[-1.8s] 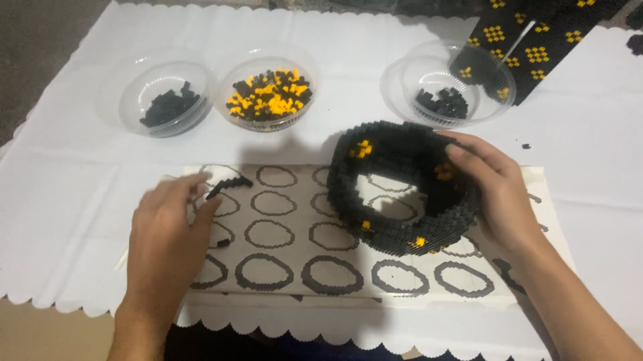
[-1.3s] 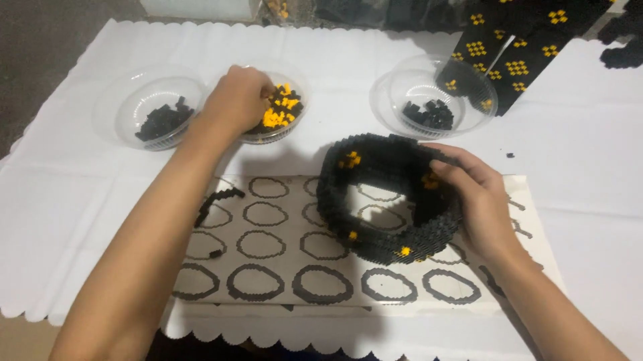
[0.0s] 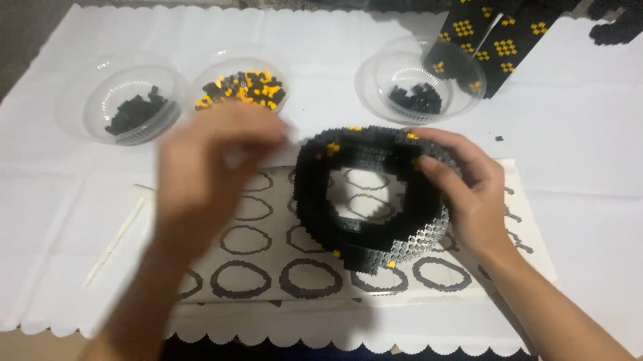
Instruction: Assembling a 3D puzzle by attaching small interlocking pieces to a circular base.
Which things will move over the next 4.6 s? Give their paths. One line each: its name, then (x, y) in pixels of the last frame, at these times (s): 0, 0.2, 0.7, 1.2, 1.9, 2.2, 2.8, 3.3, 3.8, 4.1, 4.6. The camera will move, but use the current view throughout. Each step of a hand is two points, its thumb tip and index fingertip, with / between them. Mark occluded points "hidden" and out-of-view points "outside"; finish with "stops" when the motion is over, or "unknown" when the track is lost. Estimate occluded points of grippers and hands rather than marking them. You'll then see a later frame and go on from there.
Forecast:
small black puzzle piece: (289, 134) (374, 244) (381, 235) (385, 239) (387, 246) (386, 246) (387, 246) (388, 246) hidden hidden hidden
left hand: (280, 137)/(280, 125) (363, 237)/(363, 239) (375, 234)/(377, 229) (374, 237)/(375, 239) (375, 248)/(378, 243) (375, 248)/(378, 243) (376, 248)/(378, 245) (377, 248)/(379, 244) (375, 245)/(379, 239) (377, 250)/(373, 245) (384, 255)/(378, 252)
right hand: (425, 160)/(416, 135) (423, 158)/(413, 136) (414, 153)/(405, 135) (389, 226)/(393, 226) (395, 252)/(386, 235) (395, 252)/(385, 237) (395, 251)/(391, 239) (392, 251)/(386, 236) (407, 256)/(393, 220) (405, 266)/(395, 233) (404, 275)/(383, 248)

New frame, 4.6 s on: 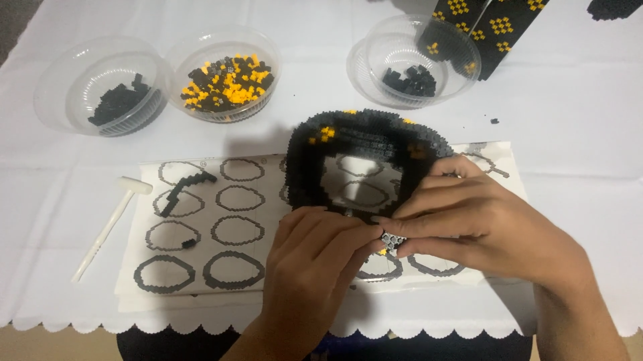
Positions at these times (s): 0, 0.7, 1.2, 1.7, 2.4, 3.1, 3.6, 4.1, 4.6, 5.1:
black and yellow ring-shaped block model: (368, 182) (370, 188) (371, 191) (368, 173) (370, 202) stops
left hand: (380, 238)/(374, 234) (389, 253)/(382, 255) (363, 295)/(366, 294) (400, 294)/(393, 295) (387, 323)/(390, 315) (368, 278)/(357, 280) (368, 273)/(355, 281) (364, 274)/(357, 282) (366, 276)/(360, 281) (369, 275)/(361, 280)
right hand: (401, 257)/(379, 231) (407, 261)/(384, 220) (410, 249)/(395, 226) (408, 218)/(391, 203) (385, 277)/(383, 260) (377, 283)/(373, 260) stops

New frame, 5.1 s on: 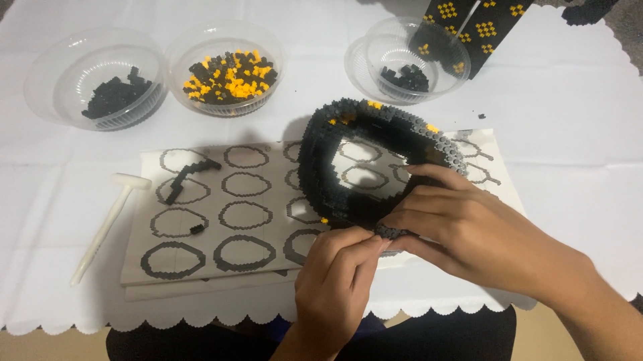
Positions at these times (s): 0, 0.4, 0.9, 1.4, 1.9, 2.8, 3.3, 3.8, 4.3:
left hand: (382, 238)/(377, 241) (377, 241)/(379, 239) (374, 239)/(382, 240) (385, 237)/(377, 239) (379, 238)/(381, 231) (368, 219)/(381, 230) (379, 212)/(383, 212) (387, 212)/(391, 204) (378, 207)/(387, 221)
right hand: (390, 245)/(383, 226) (392, 244)/(382, 227) (389, 245)/(386, 226) (390, 250)/(387, 230) (392, 252)/(390, 233) (390, 242)/(394, 228) (395, 239)/(386, 218) (404, 238)/(387, 203) (467, 114)/(453, 87)

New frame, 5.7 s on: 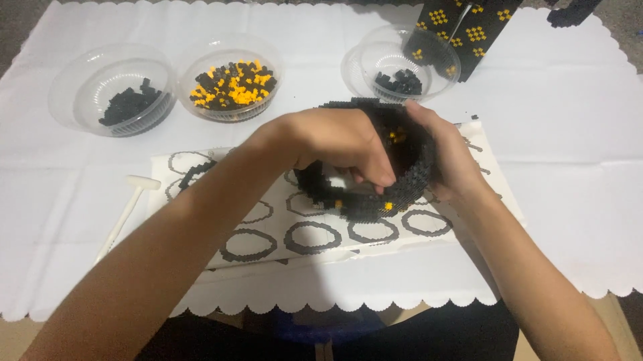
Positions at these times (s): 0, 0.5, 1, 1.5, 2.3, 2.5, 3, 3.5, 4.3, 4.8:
black and yellow ring-shaped block model: (366, 160) (365, 160) (368, 160) (366, 160) (369, 164) (369, 165) (364, 175) (370, 173) (375, 162) (377, 162)
left hand: (385, 178)/(383, 187) (389, 178)/(382, 182) (393, 191)/(389, 185) (396, 188)/(388, 180) (403, 200)/(392, 194) (405, 209)/(398, 195) (385, 232)/(390, 195) (338, 228)/(309, 171) (397, 224)/(395, 201) (402, 212)/(389, 219)
right hand: (398, 93)/(379, 116) (402, 95)/(387, 117) (402, 98)/(387, 122) (400, 101)/(384, 123) (412, 101)/(386, 125) (415, 104)/(395, 130) (419, 121)/(396, 113) (426, 125)/(403, 114) (426, 125)/(410, 105) (425, 124)/(409, 105)

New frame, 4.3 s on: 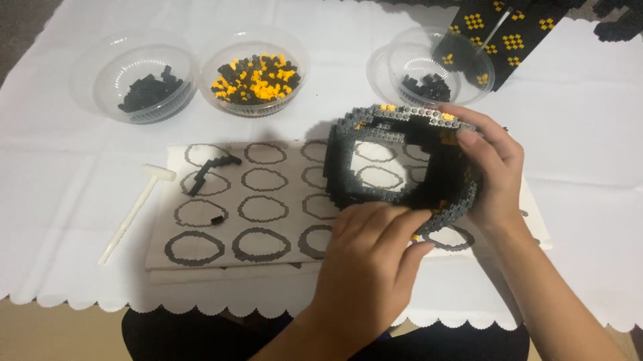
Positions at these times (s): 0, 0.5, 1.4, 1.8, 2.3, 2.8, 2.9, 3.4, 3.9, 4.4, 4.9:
left hand: (423, 240)/(424, 217) (426, 227)/(411, 233) (375, 196)/(376, 162) (341, 203)/(329, 160) (344, 213)/(327, 165) (343, 212)/(327, 165) (343, 213)/(328, 165) (346, 212)/(330, 166) (234, 233)/(232, 215) (226, 93)/(244, 90) (254, 96)/(262, 91)

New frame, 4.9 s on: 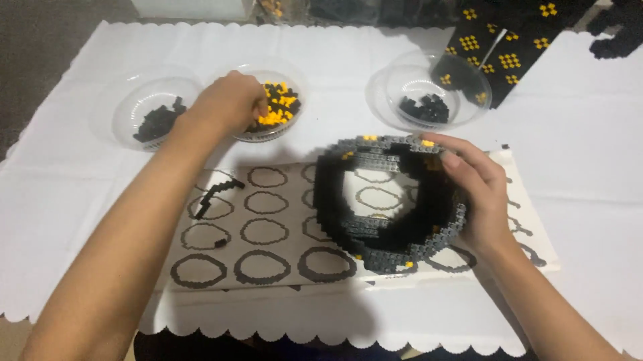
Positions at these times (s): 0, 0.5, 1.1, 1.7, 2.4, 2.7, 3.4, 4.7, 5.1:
small black puzzle piece: hidden (236, 65) (229, 73) (234, 91) (232, 93) (235, 97) (240, 98) (390, 247) (400, 251)
left hand: (255, 120)/(262, 115) (218, 67)/(237, 64) (221, 73)/(225, 66) (222, 96)/(233, 85) (221, 98)/(231, 93) (227, 99)/(232, 95) (233, 101)/(237, 95) (383, 242)/(383, 242) (393, 243)/(390, 258)

